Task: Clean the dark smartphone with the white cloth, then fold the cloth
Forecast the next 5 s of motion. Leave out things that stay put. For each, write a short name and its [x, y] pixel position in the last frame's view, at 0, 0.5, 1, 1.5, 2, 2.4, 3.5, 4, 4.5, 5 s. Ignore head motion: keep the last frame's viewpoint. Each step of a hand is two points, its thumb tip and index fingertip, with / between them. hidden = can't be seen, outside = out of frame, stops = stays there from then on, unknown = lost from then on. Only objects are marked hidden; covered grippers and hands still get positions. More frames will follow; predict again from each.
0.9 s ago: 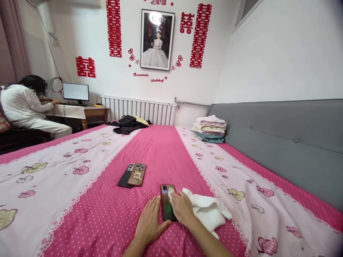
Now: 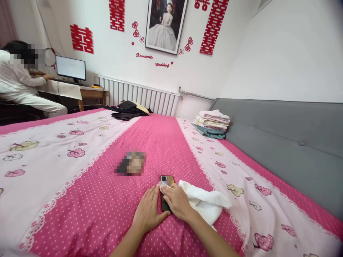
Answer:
right hand: [165, 196]/[160, 189] [171, 217]/[162, 208] [175, 209]/[173, 197] [172, 189]/[172, 183] [168, 178]/[169, 174] [174, 181]/[171, 177] [165, 186]/[161, 186] [167, 208]/[160, 209] [174, 205]/[168, 210] [172, 187]/[170, 190]

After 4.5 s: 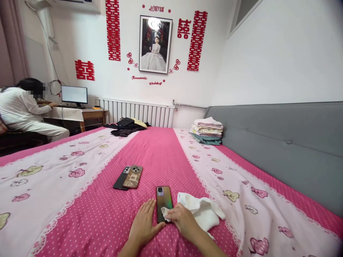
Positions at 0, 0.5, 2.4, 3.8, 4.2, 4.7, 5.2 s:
right hand: [169, 216]/[164, 222] [169, 199]/[167, 203] unknown

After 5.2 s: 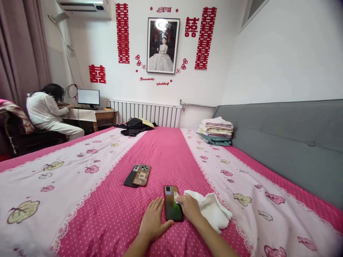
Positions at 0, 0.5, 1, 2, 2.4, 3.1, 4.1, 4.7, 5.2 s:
right hand: [178, 200]/[176, 204] [176, 191]/[173, 194] [174, 188]/[173, 192] [169, 206]/[166, 213] [171, 217]/[165, 223] [168, 191]/[166, 194] [179, 197]/[176, 200] [182, 212]/[178, 216] [174, 219]/[173, 227]

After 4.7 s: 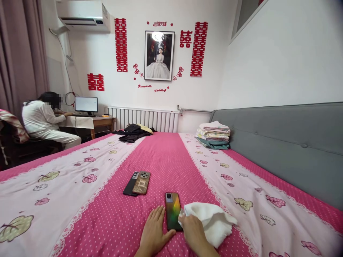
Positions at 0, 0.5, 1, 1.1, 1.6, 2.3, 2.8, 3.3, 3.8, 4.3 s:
dark smartphone with iridescent back: [173, 211] [173, 211] [173, 211] [173, 211] [173, 211] [173, 211] [173, 211] [173, 211] [181, 203] [177, 185]
white cloth: [211, 221] [211, 219] [213, 221] [213, 221] [214, 219] [216, 221] [213, 221] [214, 220] [221, 216] [210, 150]
right hand: [185, 220]/[181, 225] [177, 229]/[176, 238] [170, 205]/[167, 208] [170, 202]/[168, 204] [176, 194]/[175, 198] [181, 198]/[179, 201] [184, 214]/[179, 211] [186, 218]/[179, 217] [194, 194]/[189, 191] [220, 135]/[219, 130]

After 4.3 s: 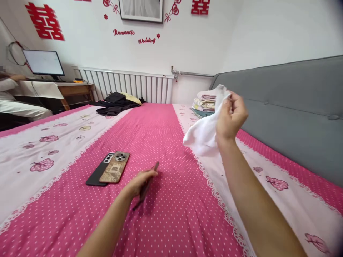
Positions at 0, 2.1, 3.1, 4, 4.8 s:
dark smartphone with iridescent back: [146, 187] [159, 166] [157, 168] [148, 159] [158, 171]
white cloth: [205, 128] [185, 163] [179, 162] [173, 169] [180, 162]
left hand: [157, 174]/[156, 173] [157, 161]/[167, 159] [153, 162]/[159, 155] [143, 171]/[136, 164] [160, 164]/[169, 161]
right hand: [227, 102]/[225, 95] [166, 151]/[162, 147] [159, 156]/[155, 155] [137, 185]/[133, 168] [157, 158]/[157, 145]

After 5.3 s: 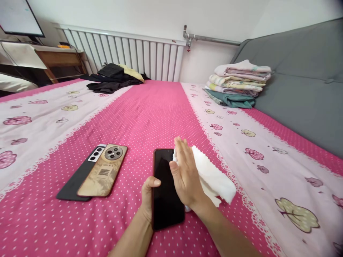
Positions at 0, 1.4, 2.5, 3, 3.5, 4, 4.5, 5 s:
dark smartphone with iridescent back: [167, 189] [146, 179] stops
white cloth: [211, 178] [199, 181] stops
left hand: [160, 182]/[177, 175] [134, 164]/[156, 154] [133, 167]/[158, 158] stops
right hand: [170, 161]/[176, 140] [156, 207]/[168, 210] [158, 217]/[170, 215] [158, 217]/[169, 214] [159, 219]/[171, 216] stops

